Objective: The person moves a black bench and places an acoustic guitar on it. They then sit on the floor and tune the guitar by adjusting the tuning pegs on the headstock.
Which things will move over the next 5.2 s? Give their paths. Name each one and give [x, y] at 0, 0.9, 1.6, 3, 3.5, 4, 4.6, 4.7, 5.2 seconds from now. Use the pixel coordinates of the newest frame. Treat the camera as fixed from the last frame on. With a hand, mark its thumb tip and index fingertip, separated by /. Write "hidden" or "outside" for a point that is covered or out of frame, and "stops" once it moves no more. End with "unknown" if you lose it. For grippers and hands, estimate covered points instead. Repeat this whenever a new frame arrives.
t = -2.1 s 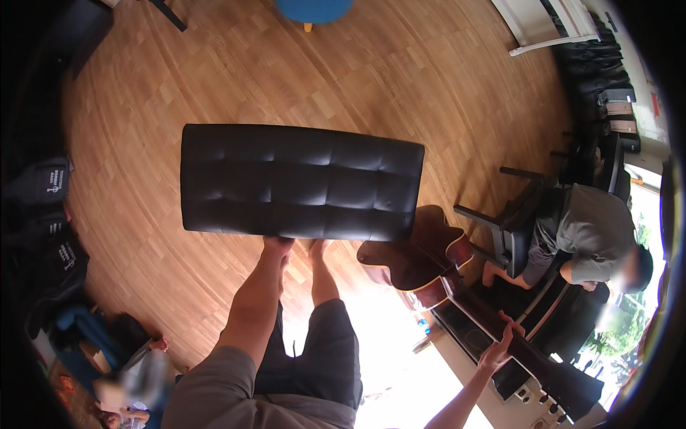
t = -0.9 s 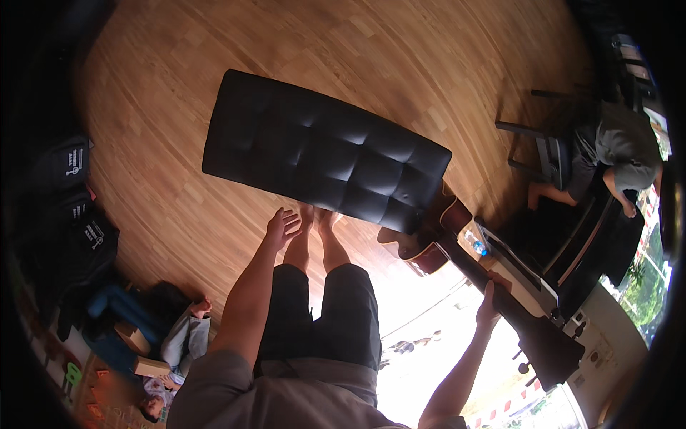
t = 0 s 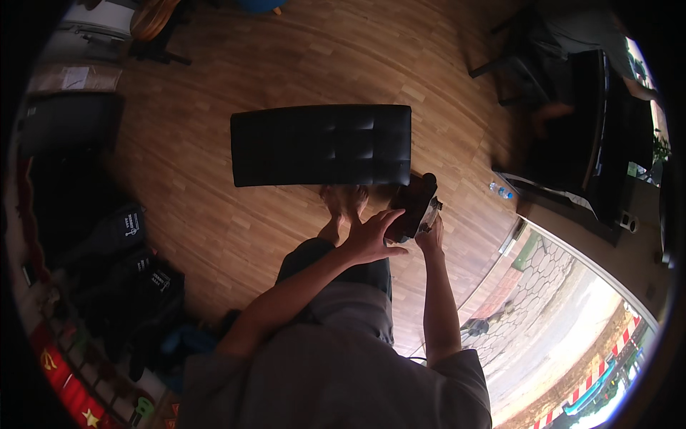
acoustic guitar: [416, 206] [391, 194] [404, 222] [391, 239] [371, 254] [315, 238] [292, 175] stops
left hand: [405, 252]/[400, 211] [411, 217]/[404, 205] [240, 158]/[234, 166] [330, 252]/[332, 218] [270, 264]/[266, 237] [206, 249]/[197, 232] [202, 215]/[195, 201] [203, 211]/[196, 197] [212, 203]/[208, 187]
right hand: [412, 219]/[422, 206] [389, 211]/[401, 201] [396, 219]/[400, 215] [370, 241]/[381, 231] [345, 257]/[352, 244] [267, 248]/[264, 229] [242, 202]/[236, 187] [243, 199]/[237, 185] [246, 194]/[242, 181]

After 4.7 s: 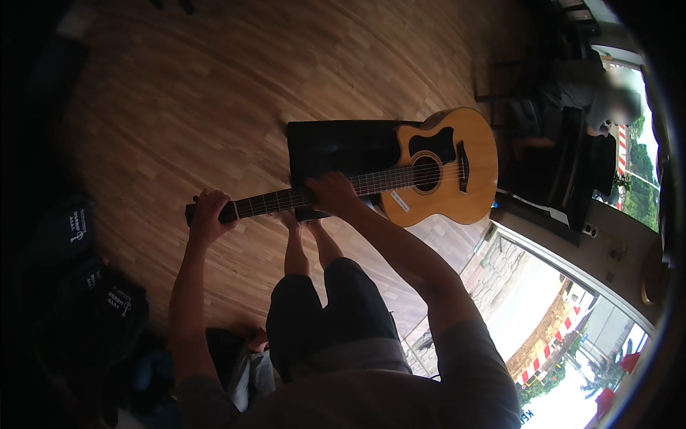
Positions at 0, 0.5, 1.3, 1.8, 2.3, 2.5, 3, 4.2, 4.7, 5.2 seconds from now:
black padded bench: [368, 156] [368, 156] [368, 156] [364, 166] [365, 168] [364, 174] [362, 176] [359, 164] stops
acoustic guitar: [388, 179] [382, 181] [373, 189] [373, 189] [373, 189] [373, 189] [373, 189] [377, 190] [367, 192] [367, 192]
left hand: [235, 221]/[228, 200] [244, 208]/[242, 184] [306, 168]/[292, 134] [329, 143]/[308, 123] [327, 149]/[303, 131] [326, 158]/[303, 140] [328, 192]/[306, 163] [311, 217]/[307, 186] [287, 288]/[273, 271] [249, 322]/[246, 326]
right hand: [315, 206]/[309, 186] [313, 199]/[310, 181] [372, 224]/[365, 227] [375, 209]/[367, 204] [377, 212]/[367, 208] [382, 215]/[371, 211] [383, 217]/[374, 215] [376, 297]/[380, 290] [385, 316]/[386, 314] [351, 292]/[351, 291]

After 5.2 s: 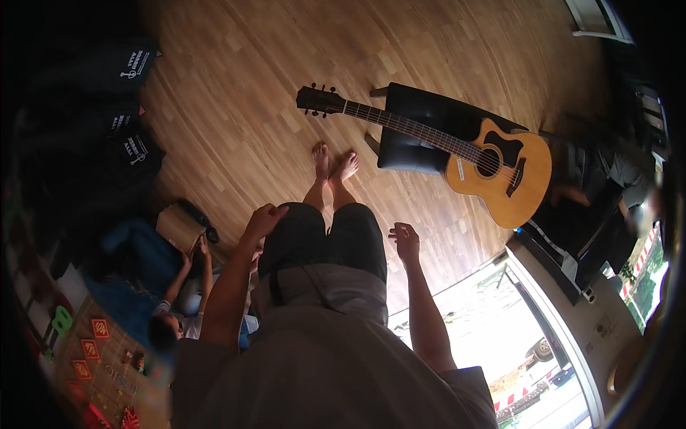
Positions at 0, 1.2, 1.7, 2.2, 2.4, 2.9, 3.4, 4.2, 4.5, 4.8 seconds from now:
black padded bench: [442, 124] [442, 124] [442, 124] [442, 124] [448, 126] [439, 127] [427, 132] [410, 132] [406, 138] [387, 126]
acoustic guitar: [456, 147] [456, 147] [456, 147] [456, 147] [456, 147] [456, 147] [456, 147] [429, 139] [441, 145] [459, 138]
left hand: [285, 208]/[275, 213] [247, 142]/[236, 142] [243, 139]/[232, 140] [236, 135]/[224, 138] [244, 132]/[232, 133] [238, 122]/[235, 122] [362, 145]/[361, 143] [332, 119]/[326, 108] [330, 113]/[324, 85] [327, 122]/[326, 97]
right hand: [396, 223]/[394, 224] [320, 165]/[317, 159] [320, 157]/[319, 154] [341, 134]/[346, 137] [378, 134]/[386, 131] [375, 134]/[393, 131] [371, 151]/[379, 149] [383, 151]/[383, 151] [381, 154]/[384, 153] [430, 160]/[436, 153]

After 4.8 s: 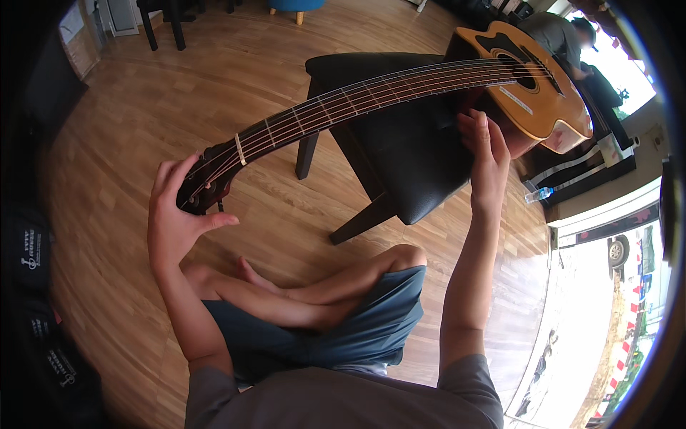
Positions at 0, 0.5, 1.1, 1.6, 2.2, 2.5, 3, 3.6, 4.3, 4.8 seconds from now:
acoustic guitar: [466, 75] [474, 73] [469, 90] [440, 100] [442, 105] [443, 104] [443, 104] [435, 99] stops
left hand: [233, 218]/[199, 152] [250, 205]/[216, 133] [253, 164]/[255, 145] [233, 177]/[243, 166] [235, 186]/[254, 179] [231, 188]/[250, 181] [234, 183]/[253, 177] [263, 230]/[285, 221] [306, 203]/[323, 215] [261, 233]/[278, 234]
right hand: [481, 114]/[469, 114] [464, 79]/[475, 85] [472, 85]/[491, 81] [306, 164]/[315, 125] [313, 183]/[326, 134] [313, 179]/[319, 132] [316, 176]/[315, 129] [307, 166]/[310, 122] [310, 166]/[310, 120] [312, 170]/[310, 120]

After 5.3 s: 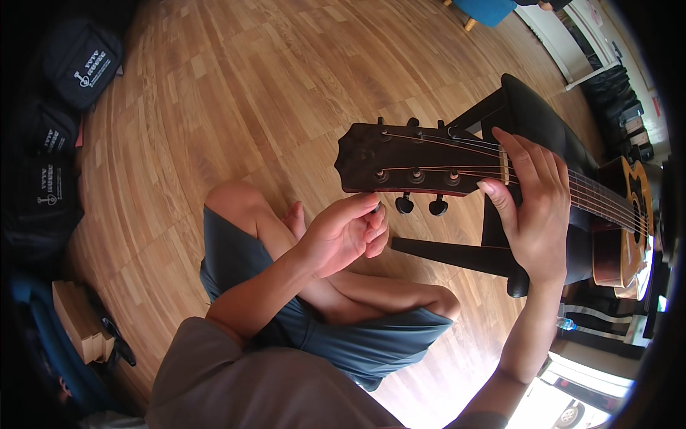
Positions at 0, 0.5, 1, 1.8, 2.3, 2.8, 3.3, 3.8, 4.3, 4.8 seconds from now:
acoustic guitar: [584, 193] [583, 194] [587, 194] [589, 195] [592, 194] [604, 201] stops
left hand: [366, 192]/[366, 225] [370, 195]/[379, 218] [351, 197]/[376, 219] [380, 204]/[387, 215] [356, 195]/[376, 240] [366, 182]/[377, 159] [353, 203]/[363, 215] [346, 193]/[381, 220] [353, 195]/[365, 215] [342, 198]/[378, 216]

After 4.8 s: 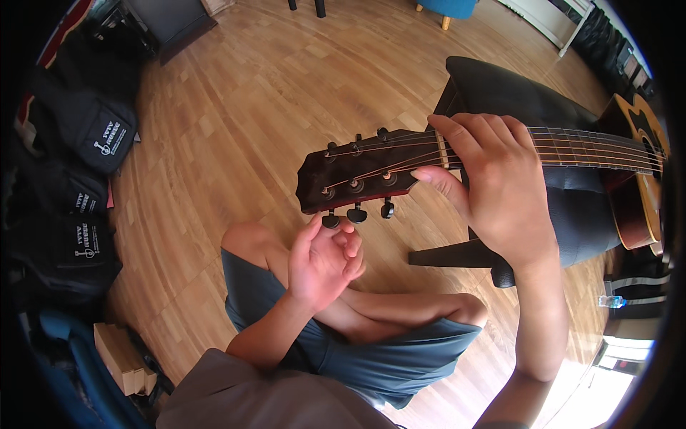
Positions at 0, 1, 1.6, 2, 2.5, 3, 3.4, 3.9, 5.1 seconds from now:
acoustic guitar: [584, 148] [570, 147] [538, 135] [511, 127] [515, 125] [526, 129] [557, 134] [545, 137] [522, 162]
left hand: [316, 219]/[349, 230] [332, 214]/[348, 233] [338, 214]/[342, 219] [339, 217]/[337, 227] [333, 218]/[348, 224] [326, 222]/[350, 240] [326, 164]/[319, 153] [378, 184]/[398, 178] [380, 231]/[402, 210]
right hand: [424, 169]/[445, 120] [443, 162]/[450, 148] [443, 167]/[446, 153] [446, 169]/[446, 155] [447, 171]/[452, 156] [450, 168]/[453, 153] [445, 168]/[448, 147] [446, 240]/[455, 223] [439, 260]/[412, 238]

